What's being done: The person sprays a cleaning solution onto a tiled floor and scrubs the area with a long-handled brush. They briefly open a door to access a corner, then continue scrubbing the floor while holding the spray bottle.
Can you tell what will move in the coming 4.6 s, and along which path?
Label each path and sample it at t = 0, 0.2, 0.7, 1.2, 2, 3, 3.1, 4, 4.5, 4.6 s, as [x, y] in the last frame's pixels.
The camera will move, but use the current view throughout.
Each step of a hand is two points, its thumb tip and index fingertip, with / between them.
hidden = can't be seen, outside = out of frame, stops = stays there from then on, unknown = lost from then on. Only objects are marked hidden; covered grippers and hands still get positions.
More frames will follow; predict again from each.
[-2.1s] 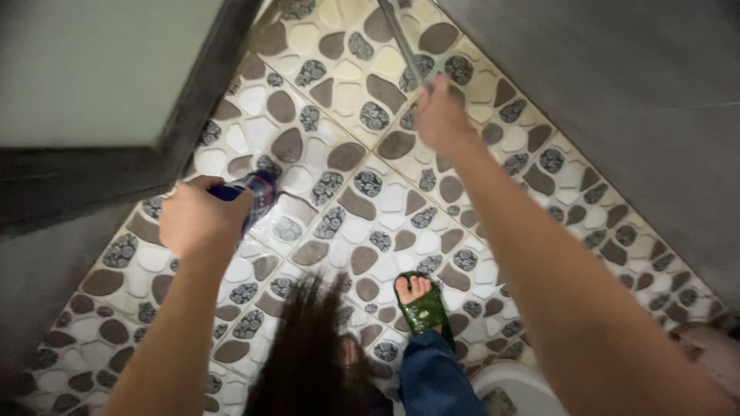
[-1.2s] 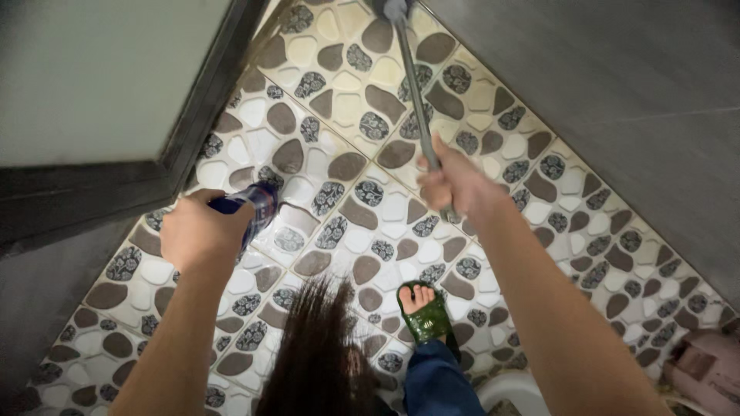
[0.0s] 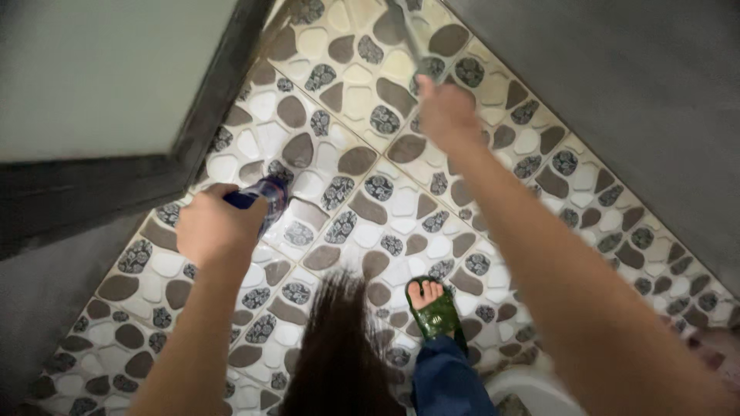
dark blue cleaner bottle: [254, 205] [259, 204] [261, 217] [257, 216] [255, 213] [258, 216] [258, 215] [252, 226] stops
long-handled gray scrub brush: [405, 28] [437, 9] [374, 41] [430, 26] [409, 46] [422, 57] [420, 64] [426, 91] [483, 167] [480, 138]
right hand: [421, 72]/[435, 104] [472, 55]/[494, 81] [390, 69]/[386, 102] [444, 62]/[469, 81] [435, 99]/[447, 132] [448, 118]/[464, 145] [444, 131]/[457, 160] [455, 151]/[467, 177] [503, 242]/[503, 268] [498, 212]/[497, 244]

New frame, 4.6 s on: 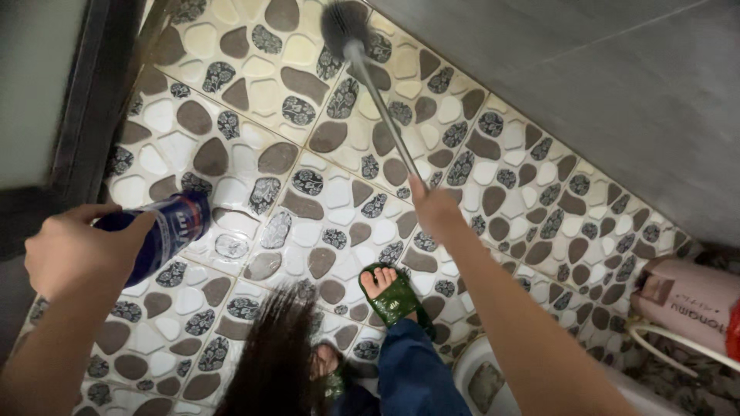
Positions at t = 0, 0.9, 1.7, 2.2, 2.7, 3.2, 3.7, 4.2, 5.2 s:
dark blue cleaner bottle: [150, 236] [145, 239] [147, 239] [149, 238] [147, 242] [164, 236] [278, 211] [272, 205] [284, 206]
long-handled gray scrub brush: [382, 109] [419, 79] [340, 62] [367, 170] [334, 84] [374, 171] [346, 143] [328, 152] [378, 109]
left hand: [149, 220]/[111, 215] [139, 221]/[105, 219] [144, 219]/[119, 218] [143, 219]/[117, 218] [142, 226]/[104, 222] [169, 258]/[145, 210] [275, 238]/[272, 207] [266, 240]/[265, 197] [280, 240]/[275, 192]
right hand: [412, 178]/[423, 210] [469, 135]/[493, 159] [373, 128]/[385, 158] [397, 242]/[401, 269] [367, 153]/[379, 185] [415, 244]/[418, 274] [383, 212]/[389, 243] [380, 227]/[392, 261] [422, 180]/[426, 216]

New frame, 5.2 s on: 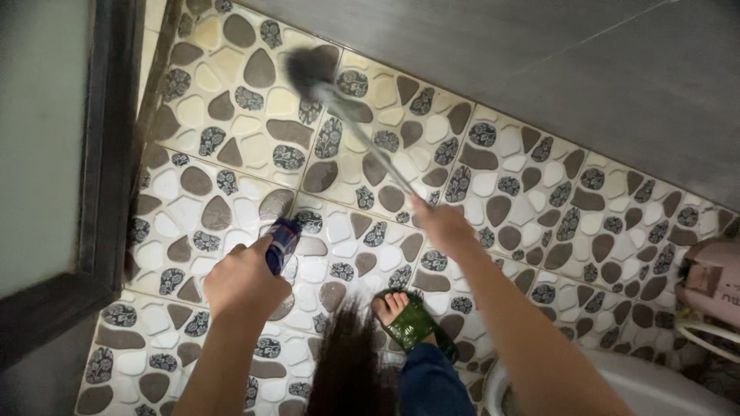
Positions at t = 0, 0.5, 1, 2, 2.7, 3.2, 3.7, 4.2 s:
long-handled gray scrub brush: [362, 138] [402, 150] [334, 90] [301, 108] [353, 207] [321, 203] [354, 202] [341, 185]
right hand: [415, 200]/[427, 233] [434, 221]/[441, 257] [382, 139]/[410, 164] [347, 166]/[363, 184] [407, 269]/[425, 285] [383, 248]/[409, 266] [416, 252]/[440, 284] [401, 233]/[425, 263]

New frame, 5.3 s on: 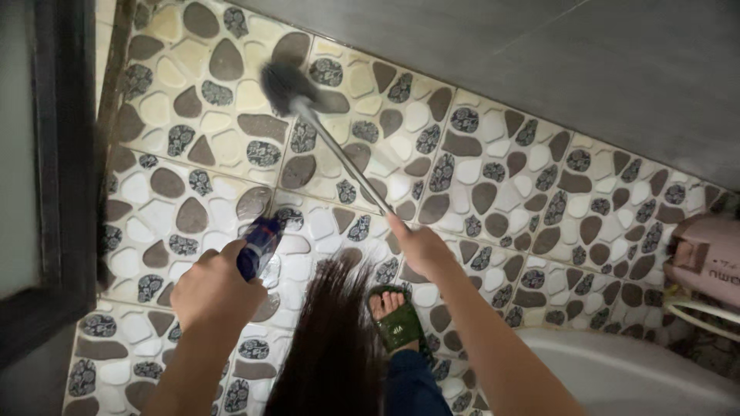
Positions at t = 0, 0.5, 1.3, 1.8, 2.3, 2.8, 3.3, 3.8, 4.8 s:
long-handled gray scrub brush: [341, 155] [386, 180] [408, 183] [326, 108] [404, 188] [373, 138] [399, 155] [412, 140] [441, 163]
right hand: [388, 213]/[414, 245] [429, 253]/[438, 284] [453, 252]/[467, 284] [366, 170]/[386, 214] [455, 263]/[470, 300] [413, 208]/[426, 249] [439, 226]/[448, 265] [459, 212]/[470, 208] [469, 233]/[486, 263]

